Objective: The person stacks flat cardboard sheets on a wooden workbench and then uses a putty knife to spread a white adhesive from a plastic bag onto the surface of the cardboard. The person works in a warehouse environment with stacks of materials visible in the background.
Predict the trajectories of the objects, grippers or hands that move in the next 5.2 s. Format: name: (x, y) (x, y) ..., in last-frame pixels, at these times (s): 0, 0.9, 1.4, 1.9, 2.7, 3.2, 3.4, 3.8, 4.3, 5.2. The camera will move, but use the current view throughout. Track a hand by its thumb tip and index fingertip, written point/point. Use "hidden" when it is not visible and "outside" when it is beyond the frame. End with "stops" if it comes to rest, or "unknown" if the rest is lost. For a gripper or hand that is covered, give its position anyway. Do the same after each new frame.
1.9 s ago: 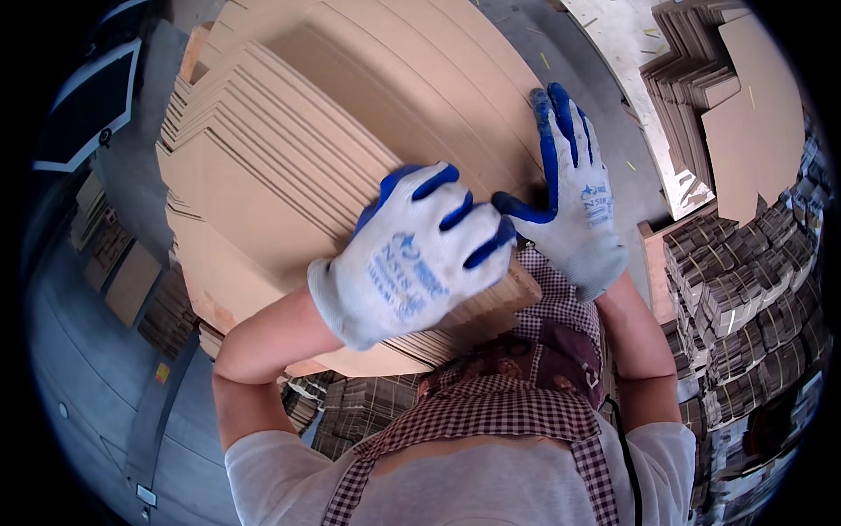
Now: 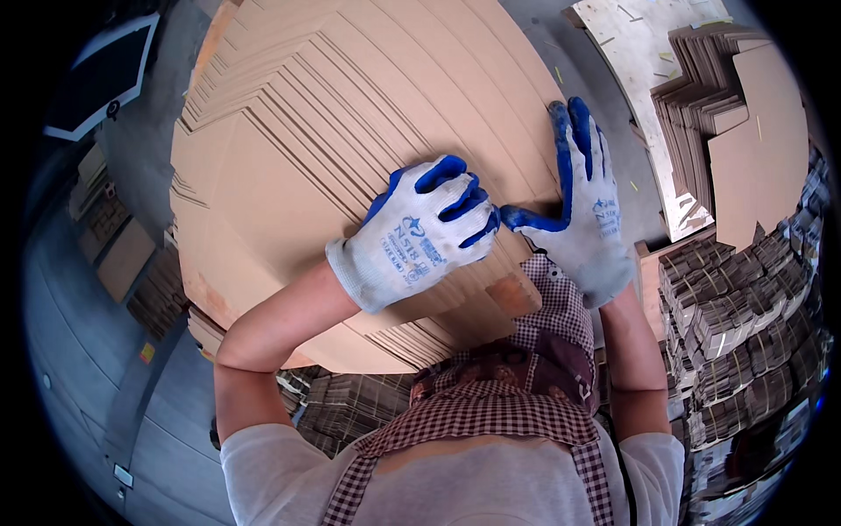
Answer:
stack of flat cardboard sheets: (361, 178) (378, 179) (361, 185) (367, 186) (388, 198) (385, 195) (366, 189) (358, 180) (331, 173) (324, 170)
left hand: (468, 231)/(481, 226) (446, 223)/(479, 202) (458, 233)/(483, 214) (433, 219)/(465, 201) (443, 217)/(489, 203) (442, 223)/(484, 198) (360, 143)/(369, 96) (291, 59)/(290, 4) (212, 59)/(199, 30) (196, 70)/(188, 47)
right hand: (510, 211)/(561, 106) (500, 214)/(546, 118) (496, 215)/(545, 118) (499, 215)/(544, 116) (497, 207)/(544, 115) (499, 219)/(548, 128) (507, 217)/(553, 129) (487, 206)/(507, 117) (483, 210)/(507, 120) (480, 210)/(505, 117)

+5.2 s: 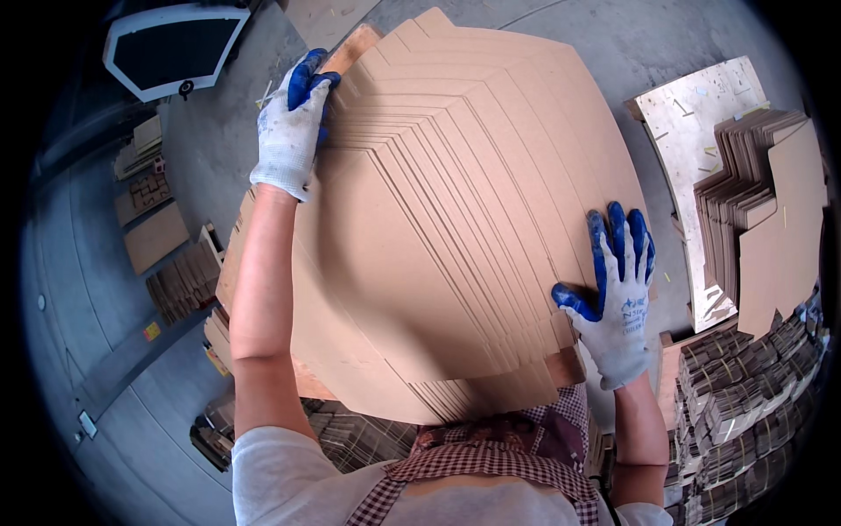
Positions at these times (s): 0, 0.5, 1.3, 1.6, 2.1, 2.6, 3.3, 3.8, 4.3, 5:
stack of flat cardboard sheets: (440, 224) (444, 226) (485, 237) (490, 240) (473, 236) (470, 239) (453, 234) (453, 243) (455, 255) (460, 257)
left hand: (324, 83)/(318, 56) (406, 121)/(420, 77) (540, 281)/(575, 260) (547, 284)/(575, 263) (527, 291)/(560, 285) (530, 287)/(548, 285) (527, 285)/(552, 285) (519, 340)/(555, 297) (510, 353)/(554, 301) (499, 358)/(537, 303)
right hand: (559, 287)/(597, 213) (558, 287)/(593, 215) (568, 273)/(591, 212) (562, 273)/(589, 213) (561, 275)/(589, 214) (563, 274)/(592, 212) (561, 275)/(593, 209) (573, 275)/(595, 210) (571, 273)/(596, 207) (545, 297)/(579, 231)

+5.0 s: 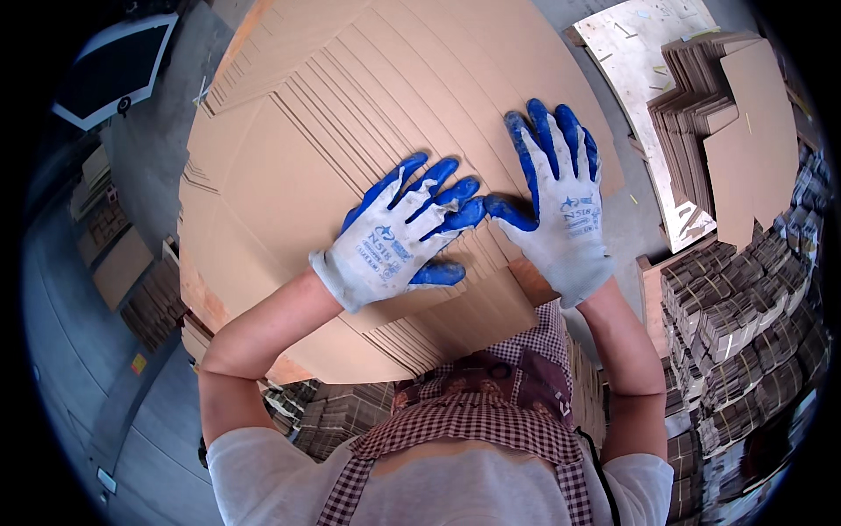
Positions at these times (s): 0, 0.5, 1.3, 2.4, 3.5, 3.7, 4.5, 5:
stack of flat cardboard sheets: (388, 171) (383, 178) (388, 184) (376, 186) (381, 181) stops
left hand: (456, 280)/(486, 207) (447, 299)/(478, 209) (437, 305)/(461, 216) (432, 314)/(457, 222) (425, 318)/(440, 230) (440, 323)/(464, 229) (430, 317)/(458, 229) unknown

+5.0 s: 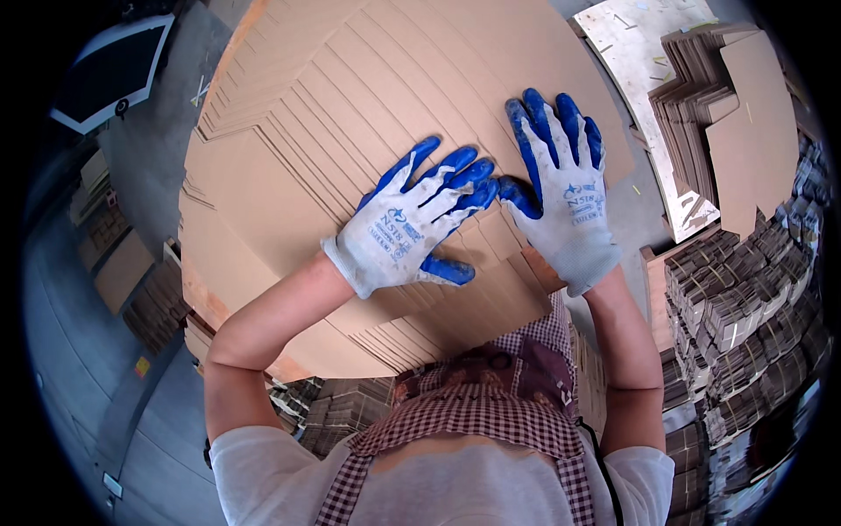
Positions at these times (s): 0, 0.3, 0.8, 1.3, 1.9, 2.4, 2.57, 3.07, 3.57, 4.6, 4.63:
stack of flat cardboard sheets: (394, 164) (389, 165) (389, 163) (369, 192) (357, 216) (352, 212) (349, 210) (351, 209) (345, 214) stops
right hand: (507, 180)/(515, 107) (504, 183)/(511, 109) (502, 187)/(506, 110) (500, 210)/(523, 140) (428, 223)/(438, 164) (438, 220)/(441, 156) (438, 220)/(441, 155) (439, 219)/(443, 156) (421, 237)/(424, 169) unknown

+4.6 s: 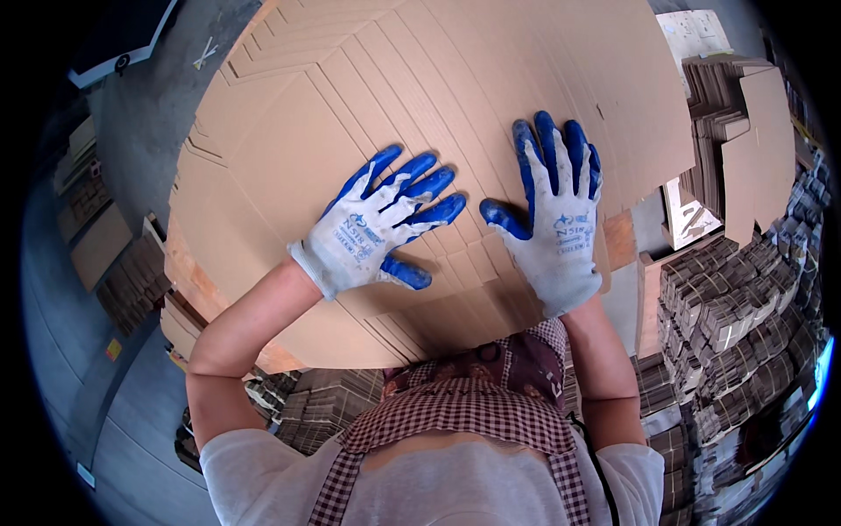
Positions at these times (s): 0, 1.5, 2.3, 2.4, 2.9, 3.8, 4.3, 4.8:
left hand: (425, 288)/(465, 197) (445, 309)/(492, 225) (444, 312)/(483, 233) (444, 314)/(483, 233) (427, 324)/(448, 239) (403, 292)/(400, 227) (399, 288)/(398, 225) (407, 250)/(406, 172)
right hand: (493, 203)/(522, 125) (505, 208)/(521, 132) (491, 220)/(500, 144) (494, 220)/(502, 143) (493, 221)/(501, 145) (427, 245)/(433, 172) (430, 242)/(434, 172) (499, 298)/(489, 287)

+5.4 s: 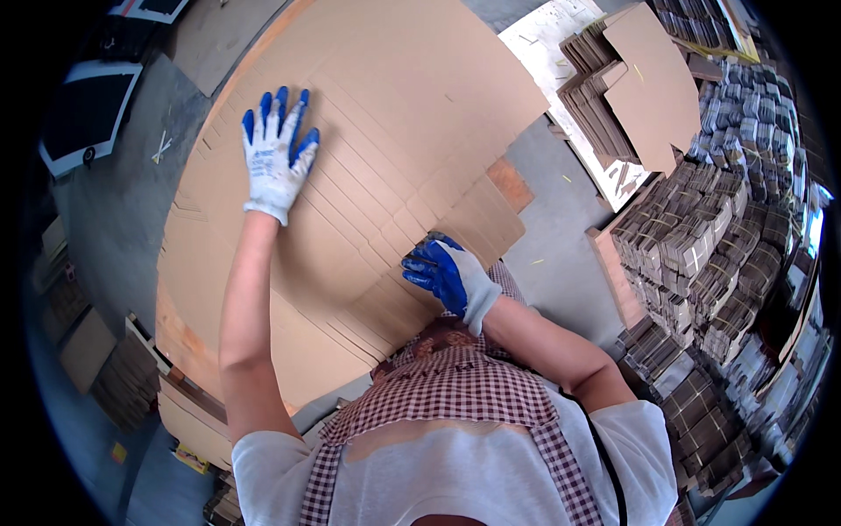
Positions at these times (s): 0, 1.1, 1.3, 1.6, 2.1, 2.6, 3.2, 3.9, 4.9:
stack of flat cardboard sheets: (361, 184) (351, 175) (354, 169) (352, 173) (312, 195) stops
left hand: (309, 135)/(305, 95) (266, 112)/(265, 87) (269, 110)/(267, 86) (268, 115)/(261, 92) (403, 334)/(402, 320) (497, 365)/(509, 358) (475, 382)/(479, 366) (407, 387)/(408, 378) (400, 396)/(399, 393)
right hand: (433, 241)/(421, 235) (428, 223)/(421, 230) (434, 217)/(423, 226) (430, 211)/(420, 228) (452, 219)/(451, 234) (426, 285)/(433, 287) (373, 345)/(383, 336) (365, 390)/(370, 383) (365, 381)/(367, 381)

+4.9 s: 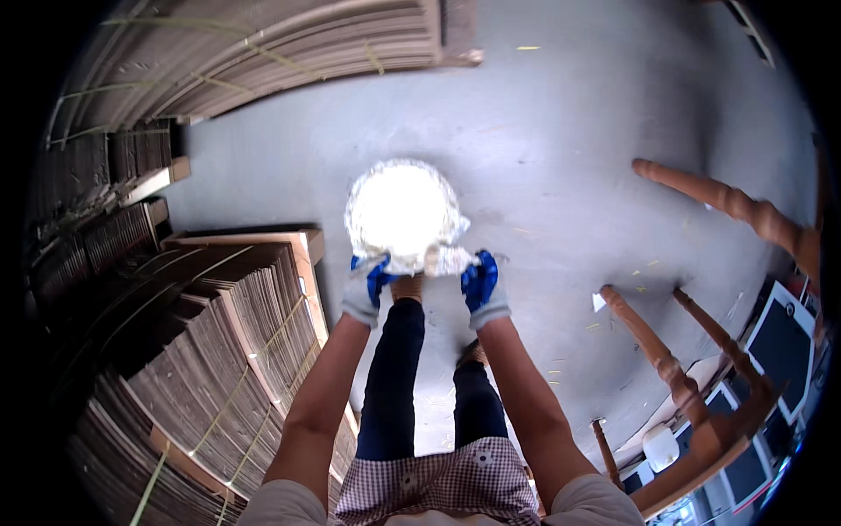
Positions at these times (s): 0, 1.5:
bowl of white glue: (402, 214) outside
glue brush: (453, 259) outside
left hand: (380, 264)/(377, 246) outside
right hand: (482, 252)/(479, 258) outside

